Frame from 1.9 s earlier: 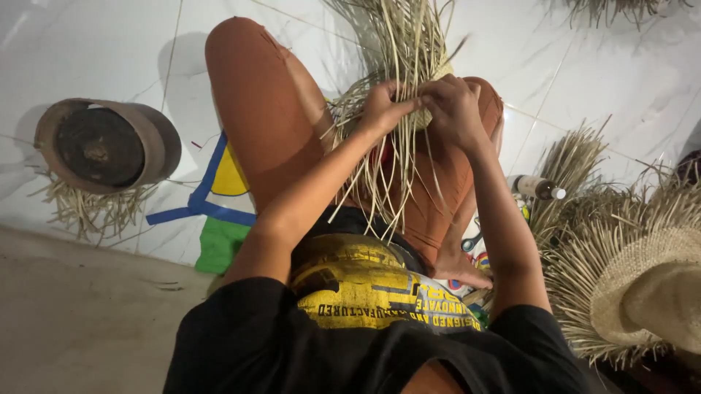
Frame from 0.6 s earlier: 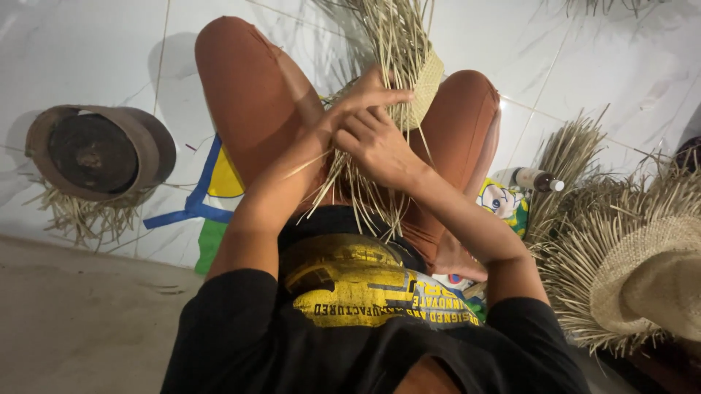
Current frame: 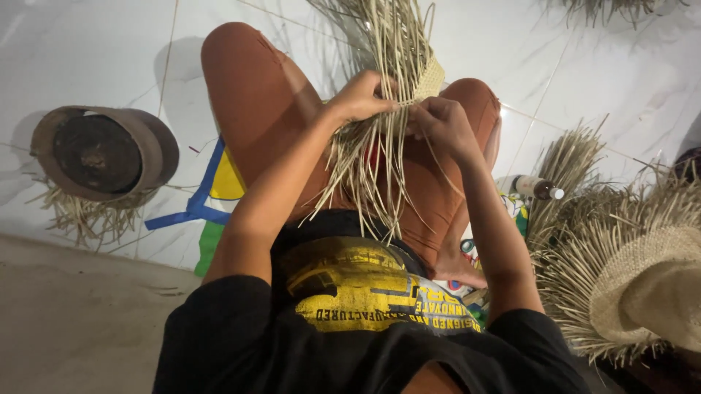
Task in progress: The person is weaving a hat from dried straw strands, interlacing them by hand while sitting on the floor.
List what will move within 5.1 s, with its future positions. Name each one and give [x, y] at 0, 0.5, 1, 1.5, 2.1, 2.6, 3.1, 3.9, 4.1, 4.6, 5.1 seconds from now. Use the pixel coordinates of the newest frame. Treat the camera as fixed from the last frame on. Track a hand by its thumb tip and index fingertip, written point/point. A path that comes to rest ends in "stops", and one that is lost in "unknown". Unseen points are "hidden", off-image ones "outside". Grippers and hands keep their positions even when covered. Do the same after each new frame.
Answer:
left hand: [393, 106]/[390, 90] [394, 106]/[392, 103] [398, 98]/[398, 99] [398, 103]/[400, 102] [393, 92]/[393, 90] [400, 101]/[404, 96] [403, 103]/[406, 101] [406, 101]/[404, 102] [410, 104]/[402, 109] [412, 105]/[411, 106] [405, 106]/[398, 108]
right hand: [413, 109]/[410, 119] [419, 107]/[421, 118] [430, 116]/[429, 93] [402, 98]/[415, 92] [407, 94]/[408, 89] [405, 98]/[412, 95] [405, 97]/[415, 93] [410, 106]/[413, 105] [409, 91]/[415, 89] [413, 94]/[414, 95] [415, 99]/[421, 101]

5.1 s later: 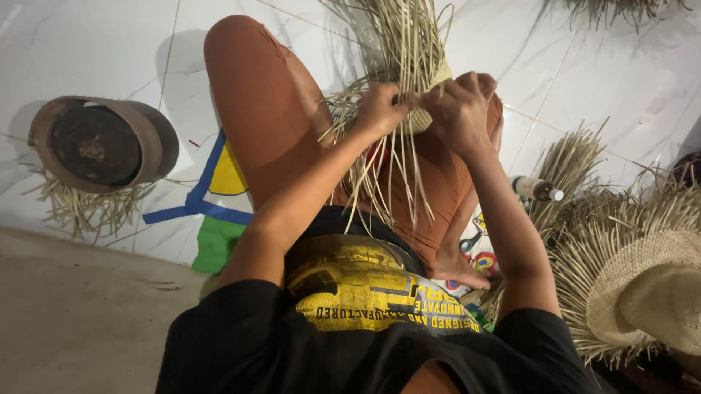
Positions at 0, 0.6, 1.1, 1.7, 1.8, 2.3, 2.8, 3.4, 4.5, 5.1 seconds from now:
left hand: [410, 105]/[402, 107] [417, 101]/[410, 109] [416, 98]/[409, 107] [419, 102]/[404, 94] [418, 97]/[396, 90] [414, 94]/[399, 110] [395, 106]/[388, 106] [397, 105]/[397, 100] [399, 103]/[401, 109] [408, 96]/[409, 97]
right hand: [421, 99]/[428, 101] [414, 99]/[424, 98] [417, 103]/[421, 106] [424, 106]/[428, 99] [423, 105]/[429, 98] [428, 101]/[435, 125] [424, 105]/[420, 116] [410, 117]/[409, 100] [407, 98]/[412, 95] [406, 97]/[410, 97]

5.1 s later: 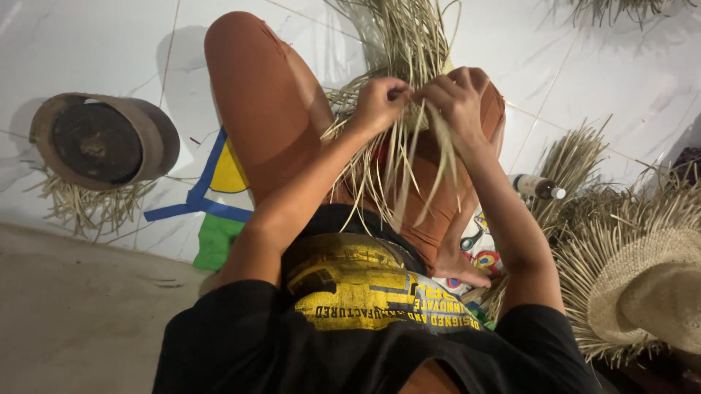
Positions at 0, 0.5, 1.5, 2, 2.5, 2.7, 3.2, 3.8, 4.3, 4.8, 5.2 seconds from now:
partly woven straw hat with loose strands: [410, 82] [409, 82] [410, 83] [409, 82] [407, 83] [407, 82] [409, 84] [415, 77] [418, 72] [423, 67] [428, 69]
left hand: [411, 96]/[412, 97] [409, 97]/[410, 100] [414, 100]/[407, 106] [417, 100]/[412, 103] [412, 97]/[398, 107] [412, 96]/[412, 100] [419, 105]/[418, 104] [429, 96]/[417, 105] [419, 96]/[410, 97] [413, 97]/[407, 92] [420, 96]/[415, 93]
right hand: [409, 96]/[413, 97] [415, 105]/[411, 100] [416, 80]/[421, 85] [417, 95]/[420, 96] [417, 100]/[424, 99] [419, 95]/[431, 85] [423, 92]/[428, 92] [433, 103]/[439, 100] [411, 118]/[416, 92] [374, 140]/[379, 144] [422, 112]/[400, 115]

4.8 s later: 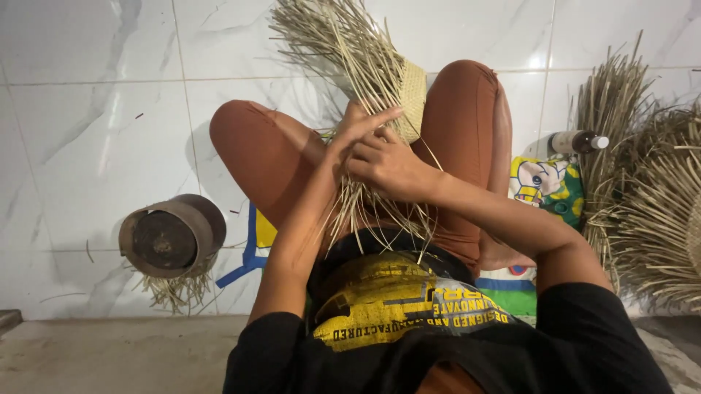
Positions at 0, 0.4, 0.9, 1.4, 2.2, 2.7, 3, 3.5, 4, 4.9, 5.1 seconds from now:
partly woven straw hat with loose strands: [386, 93] [389, 94] [400, 80] [396, 84] [392, 73] [396, 79] stops
left hand: [395, 117]/[391, 114] [400, 114]/[397, 113] [416, 110]/[416, 110] [380, 111]/[379, 108] [383, 117]/[383, 108] [382, 116]/[385, 108] [388, 117]/[384, 113] [387, 111]/[386, 106] [390, 109]/[389, 111] [386, 109]/[388, 103] [394, 110]/[394, 106]
right hand: [353, 172]/[359, 174] [383, 136]/[366, 145] [416, 126]/[413, 136] [414, 110]/[409, 120] [386, 101]/[400, 90] [396, 115]/[395, 114] [402, 100]/[394, 102] [392, 94]/[394, 90] [390, 105]/[394, 88] [392, 101]/[403, 99] [392, 98]/[395, 92]

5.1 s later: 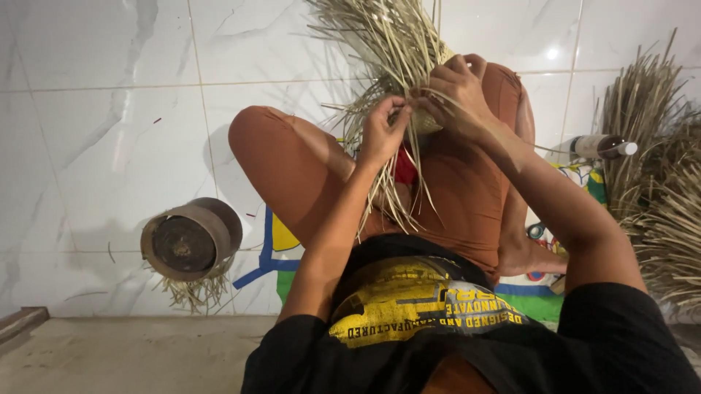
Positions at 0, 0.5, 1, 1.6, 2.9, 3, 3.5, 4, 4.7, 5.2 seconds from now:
partly woven straw hat with loose strands: [413, 80] [415, 82] [415, 83] [413, 84] [413, 85] [413, 86] [411, 84] [411, 83] [413, 92] [422, 95]
left hand: [413, 112]/[413, 108] [410, 116]/[412, 106] [412, 109]/[412, 110] [414, 110]/[412, 105] [420, 108]/[405, 122] [421, 111]/[421, 106] [418, 107]/[417, 99] [423, 114]/[418, 108] [406, 95]/[413, 108] [415, 120]/[411, 112]
right hand: [410, 101]/[414, 94] [416, 95]/[414, 97] [421, 110]/[417, 113] [420, 109]/[419, 109] [420, 97]/[422, 104] [421, 84]/[420, 96] [414, 104]/[423, 102] [423, 111]/[427, 105] [436, 101]/[445, 105] [439, 118]/[446, 122]

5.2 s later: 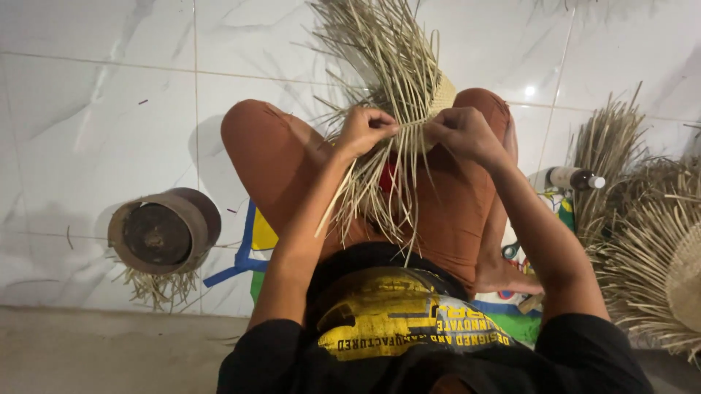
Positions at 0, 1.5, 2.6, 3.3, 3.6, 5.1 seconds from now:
partly woven straw hat with loose strands: [410, 107] [401, 108] [400, 106] [399, 106] [399, 107] [395, 112]
right hand: [425, 132]/[430, 137] [400, 131]/[407, 122] [404, 106]/[414, 112] [399, 122]/[402, 109] [394, 114]/[409, 113] [401, 129]/[404, 136]

